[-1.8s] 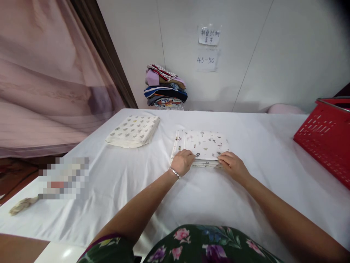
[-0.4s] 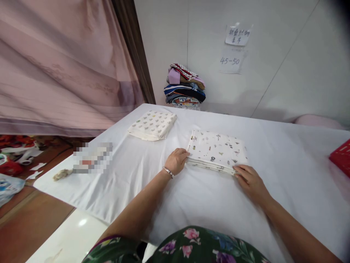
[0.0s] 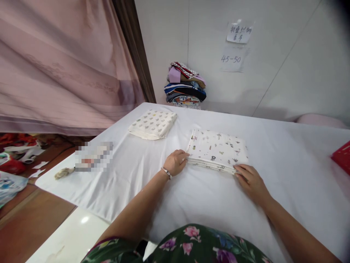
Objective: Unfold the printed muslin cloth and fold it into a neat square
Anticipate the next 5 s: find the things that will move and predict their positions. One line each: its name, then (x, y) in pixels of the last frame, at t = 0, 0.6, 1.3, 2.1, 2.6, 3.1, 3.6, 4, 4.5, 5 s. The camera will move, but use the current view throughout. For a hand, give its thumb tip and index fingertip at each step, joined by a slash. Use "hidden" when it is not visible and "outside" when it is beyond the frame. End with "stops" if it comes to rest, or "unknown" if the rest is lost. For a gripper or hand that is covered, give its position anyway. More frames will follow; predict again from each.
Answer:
left hand: (186, 159)/(190, 156) (187, 158)/(190, 156) (189, 161)/(194, 155) (186, 161)/(192, 156) (198, 159)/(202, 158) (197, 160)/(201, 160) (205, 163)/(209, 157) (208, 172)/(215, 165) (192, 159)/(196, 157) (189, 159)/(193, 161)
right hand: (238, 174)/(234, 167) (239, 175)/(233, 167) (238, 174)/(233, 166) (243, 176)/(239, 168) (245, 173)/(240, 168) (247, 174)/(240, 171) (242, 173)/(236, 167) (229, 178)/(222, 166) stops

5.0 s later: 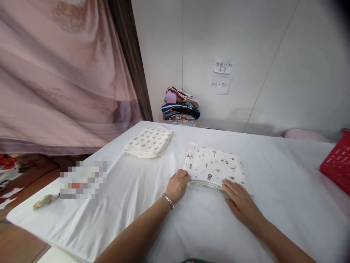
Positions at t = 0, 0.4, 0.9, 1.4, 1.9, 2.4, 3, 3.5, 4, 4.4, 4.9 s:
white muslin cloth with flamingo and palm print: (215, 167) (215, 166) (212, 169) (207, 169) (205, 169) (207, 168) (207, 168) (204, 168) (206, 168) (205, 168) (209, 167)
left hand: (187, 178)/(191, 180) (189, 168)/(191, 170) (188, 153)/(189, 153) (189, 156)/(191, 154) (188, 156)/(191, 154) (191, 156)/(191, 155) (191, 157)/(191, 156) (190, 157)/(191, 156) (190, 157)/(190, 156) (186, 154)/(189, 154) (184, 152)/(188, 153)
right hand: (229, 199)/(221, 185) (211, 182)/(205, 171) (195, 151)/(194, 153) (191, 152)/(192, 155) (191, 152)/(190, 152) (189, 145)/(191, 148) (185, 145)/(188, 146) unknown

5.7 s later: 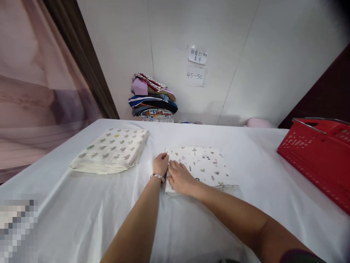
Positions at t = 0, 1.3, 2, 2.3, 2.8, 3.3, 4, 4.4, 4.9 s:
white muslin cloth with flamingo and palm print: (199, 167) (205, 170) (205, 173) (207, 176) (235, 185) (242, 184) stops
left hand: (167, 156)/(168, 154) (184, 179)/(185, 169) (182, 181)/(182, 170) (184, 183)/(182, 172) (246, 239)/(244, 220) (198, 190)/(202, 182) (201, 187)/(202, 186) (205, 193)/(204, 182) (206, 189)/(203, 180)
right hand: (169, 177)/(167, 166) (235, 179)/(233, 176) (230, 183)/(235, 189) (237, 187)/(235, 188) (259, 165)/(258, 163) (219, 203)/(214, 197) (220, 193)/(214, 189) (223, 196)/(214, 190) (225, 203)/(215, 189)

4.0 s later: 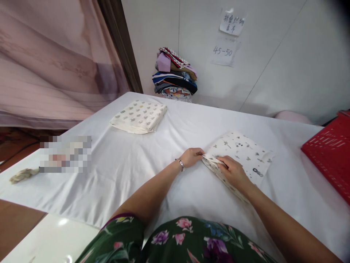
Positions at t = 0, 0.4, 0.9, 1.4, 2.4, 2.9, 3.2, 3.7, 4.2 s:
left hand: (204, 157)/(205, 157) (206, 162)/(208, 154) (208, 159)/(208, 153) (204, 158)/(208, 154) (203, 160)/(216, 153) (204, 167)/(220, 164) (201, 167)/(219, 163) (201, 166)/(220, 163) (201, 162)/(217, 158)
right hand: (220, 164)/(215, 160) (222, 167)/(215, 162) (222, 173)/(216, 161) (223, 174)/(216, 164) (229, 187)/(219, 170) (247, 159)/(250, 150) (249, 159)/(253, 154) (253, 152)/(256, 150) (241, 209)/(239, 186)

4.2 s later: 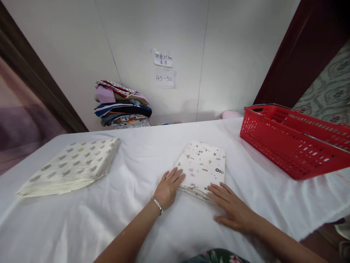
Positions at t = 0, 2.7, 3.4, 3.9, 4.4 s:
white muslin cloth with flamingo and palm print: (201, 169) (195, 173) (193, 176) (198, 228) (189, 189)
left hand: (171, 188)/(184, 176) (193, 217)/(187, 195) (188, 207)/(189, 192) (174, 214)/(166, 175) (153, 167)/(149, 160)

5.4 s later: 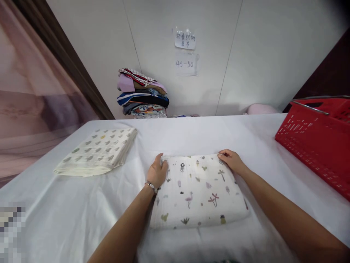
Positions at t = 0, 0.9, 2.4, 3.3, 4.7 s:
left hand: (165, 161)/(163, 154) (163, 161)/(161, 155) (163, 161)/(161, 166) (175, 186)/(170, 172) (168, 165)/(158, 158)
right hand: (219, 155)/(218, 155) (194, 177)/(190, 161) (192, 169)/(189, 158) (194, 183)/(190, 168) (219, 158)/(224, 150)

